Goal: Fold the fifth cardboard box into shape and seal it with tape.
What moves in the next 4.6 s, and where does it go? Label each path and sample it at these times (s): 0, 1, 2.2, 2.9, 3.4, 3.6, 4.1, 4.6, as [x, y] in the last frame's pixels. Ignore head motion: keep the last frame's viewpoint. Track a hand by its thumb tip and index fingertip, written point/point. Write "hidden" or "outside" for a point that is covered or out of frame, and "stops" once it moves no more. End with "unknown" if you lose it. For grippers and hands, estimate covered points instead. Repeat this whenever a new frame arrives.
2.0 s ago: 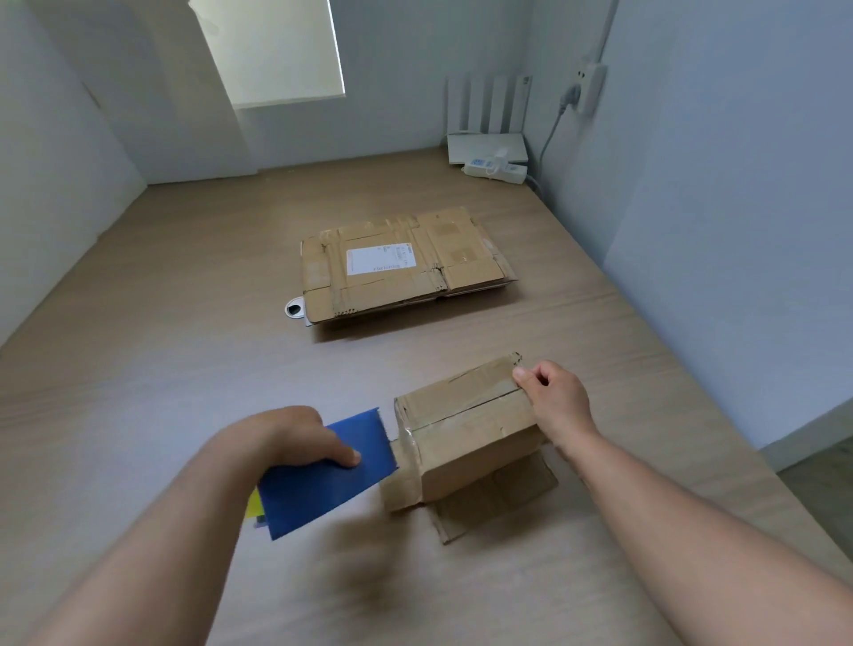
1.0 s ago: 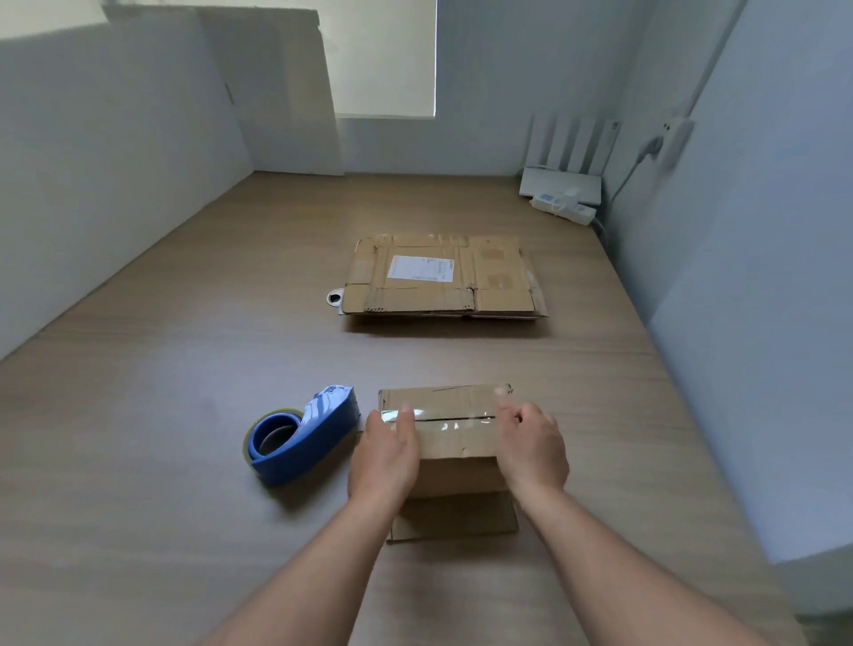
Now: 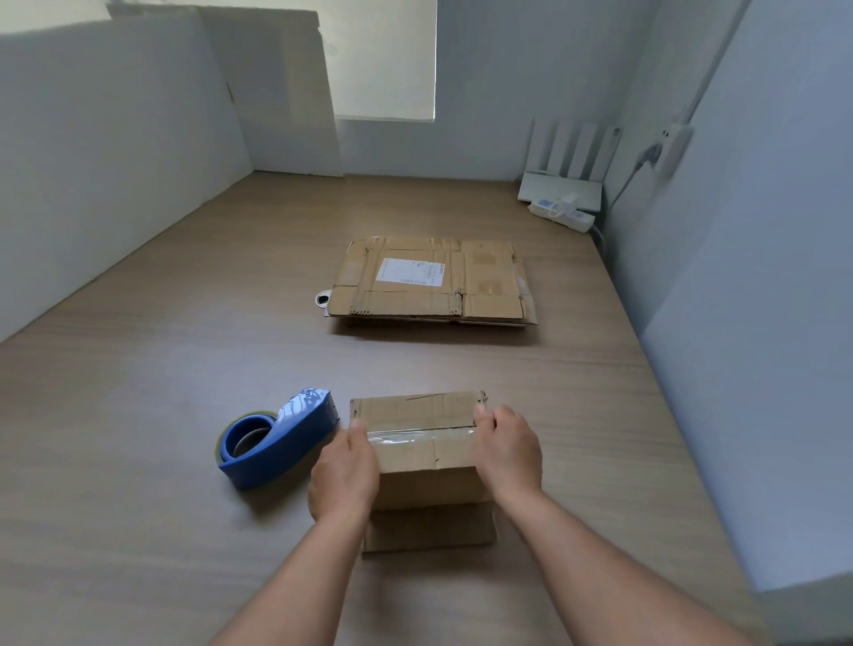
small cardboard box: [421, 456] [439, 452] [426, 460] stops
blue tape dispenser: [277, 441] [277, 441] [359, 469] [341, 469] [200, 481] [215, 482] [251, 484] [313, 485]
left hand: [347, 418]/[358, 440] [412, 487]/[409, 423] [340, 503]/[352, 475] [337, 480]/[346, 459] [228, 477]/[209, 475] [251, 474]/[224, 480] [299, 466]/[252, 472] [357, 463]/[312, 454]
right hand: [484, 403]/[481, 432] [445, 486]/[441, 426] [437, 435]/[459, 375] [456, 417]/[452, 433] [498, 448]/[493, 464] [502, 454]/[498, 470] [496, 471]/[494, 485] [493, 468]/[493, 483]

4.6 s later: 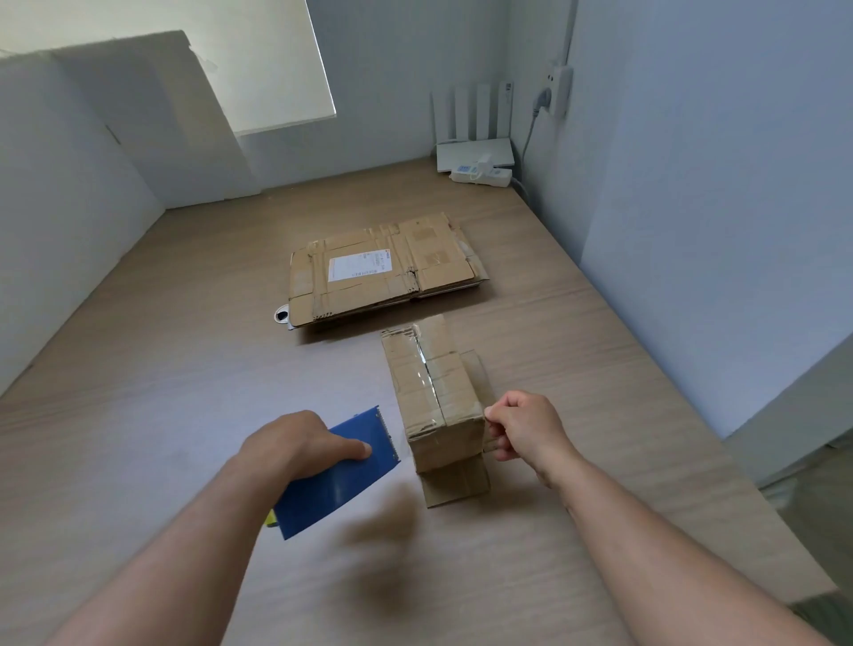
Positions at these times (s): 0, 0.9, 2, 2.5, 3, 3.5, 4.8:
small cardboard box: [436, 402] [431, 396] [434, 381] [438, 382] [434, 390] [428, 382] [434, 396]
blue tape dispenser: [333, 476] [307, 462] [289, 500] stops
left hand: [367, 444]/[323, 451] [303, 465]/[285, 469] [417, 397]/[418, 412] [412, 414]/[404, 423] [403, 425]/[402, 434] [409, 419]/[403, 430] [379, 393]/[376, 381]
right hand: [488, 409]/[491, 420] [468, 392]/[475, 400] [456, 395]/[481, 406] [469, 397]/[486, 400] [467, 402]/[478, 406] [465, 404]/[485, 413] [428, 433]/[460, 354]

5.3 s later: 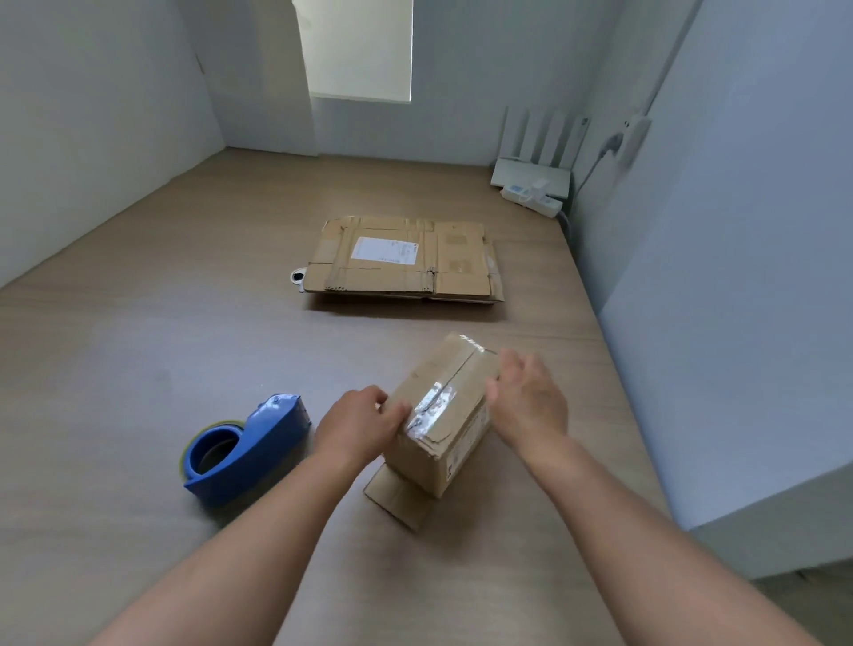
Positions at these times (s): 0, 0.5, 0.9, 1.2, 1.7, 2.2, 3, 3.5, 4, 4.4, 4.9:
small cardboard box: [441, 417] [404, 399] [402, 396] [400, 399] [397, 395] [397, 395] [397, 395] [397, 395] [397, 395] [392, 389] [385, 393]
blue tape dispenser: [247, 450] [247, 450] [256, 433] [262, 428] [263, 413] [288, 417] [214, 421] [285, 420] [301, 429] [283, 427] [252, 422]
left hand: [406, 396]/[390, 394] [383, 399]/[375, 414] [295, 430]/[242, 422] [277, 438]/[249, 449] [255, 444]/[263, 418] [273, 455]/[287, 415] [220, 424]/[220, 422] [323, 405]/[291, 404] [339, 416]/[304, 415] [325, 416]/[289, 418] [275, 418]/[269, 429]
right hand: [496, 377]/[503, 354] [418, 427]/[414, 385] [422, 424]/[416, 379] [419, 428]/[415, 381] [355, 399]/[362, 354] [367, 396]/[365, 395] [444, 396]/[440, 403] [478, 414]/[470, 419] [465, 423]/[475, 427] [445, 406]/[444, 438] [442, 405]/[443, 435]

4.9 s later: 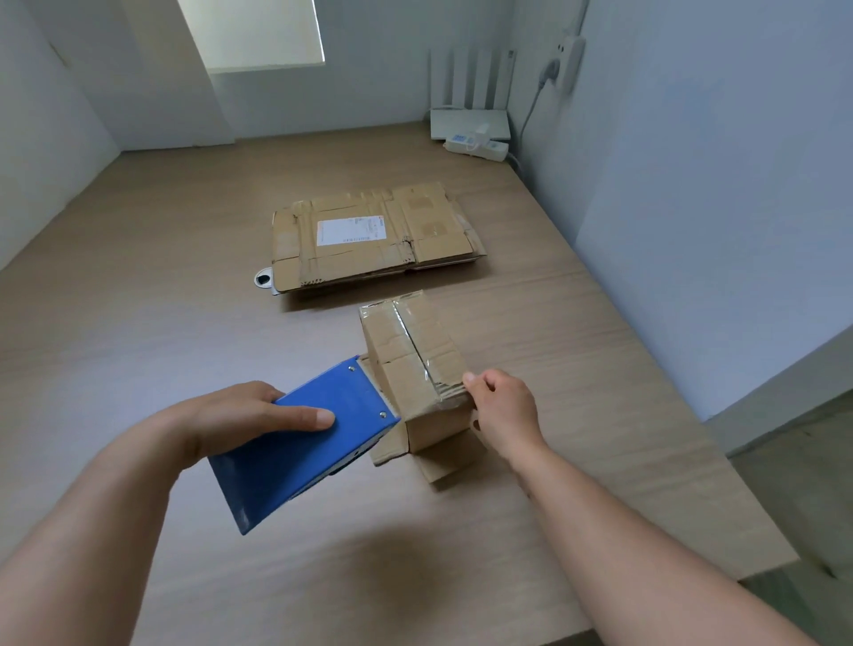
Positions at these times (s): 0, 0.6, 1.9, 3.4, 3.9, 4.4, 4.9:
small cardboard box: [417, 376] [413, 376] [410, 362] [421, 359] [421, 355] [427, 350] [431, 410]
blue tape dispenser: [301, 445] [328, 449] [275, 477] stops
left hand: [337, 434]/[310, 447] [364, 418]/[322, 422] [392, 374]/[395, 403] [390, 404]/[397, 414] [397, 392]/[385, 364] [378, 350]/[360, 335] [406, 320]/[399, 356]
right hand: [471, 372]/[482, 401] [464, 370]/[474, 404] [437, 363]/[460, 383] [476, 377]/[472, 380] [460, 383]/[480, 395] [458, 316]/[479, 346] [451, 305]/[463, 359]

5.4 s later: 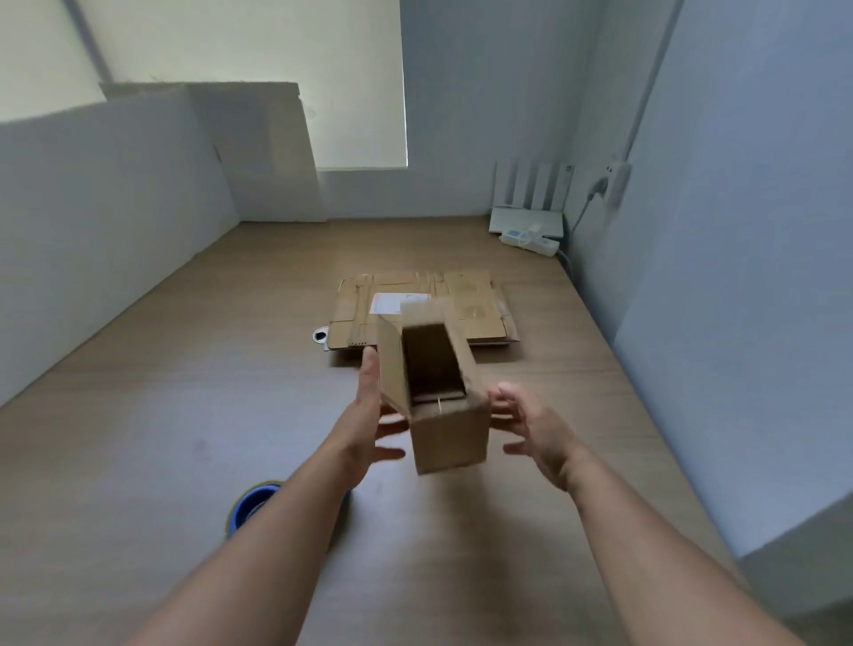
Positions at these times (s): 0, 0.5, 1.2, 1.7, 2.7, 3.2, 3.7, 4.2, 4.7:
small cardboard box: [437, 390] [435, 443] [297, 434] outside hidden hidden hidden hidden hidden
left hand: [374, 348]/[408, 380] [399, 446]/[388, 431] [249, 515]/[248, 505] outside unknown
right hand: [493, 382]/[470, 396] [485, 432]/[501, 462] [379, 432]/[392, 456] outside unknown

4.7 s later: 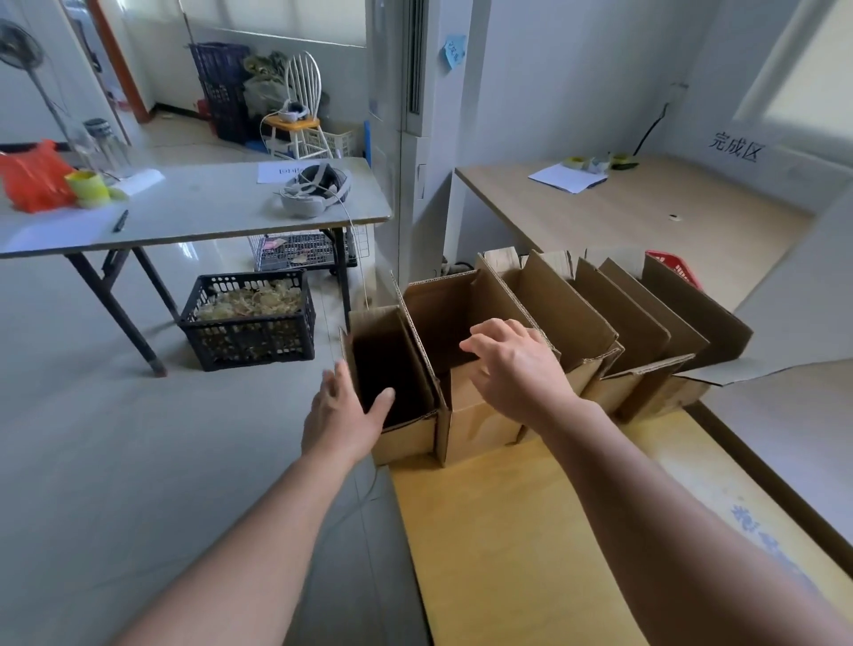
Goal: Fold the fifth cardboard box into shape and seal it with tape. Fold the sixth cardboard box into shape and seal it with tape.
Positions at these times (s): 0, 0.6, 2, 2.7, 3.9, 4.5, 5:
left hand: [388, 384]/[336, 352] [704, 550]/[666, 520] outside outside outside outside unknown
right hand: [475, 359]/[459, 338] [782, 560]/[788, 581] outside outside unknown

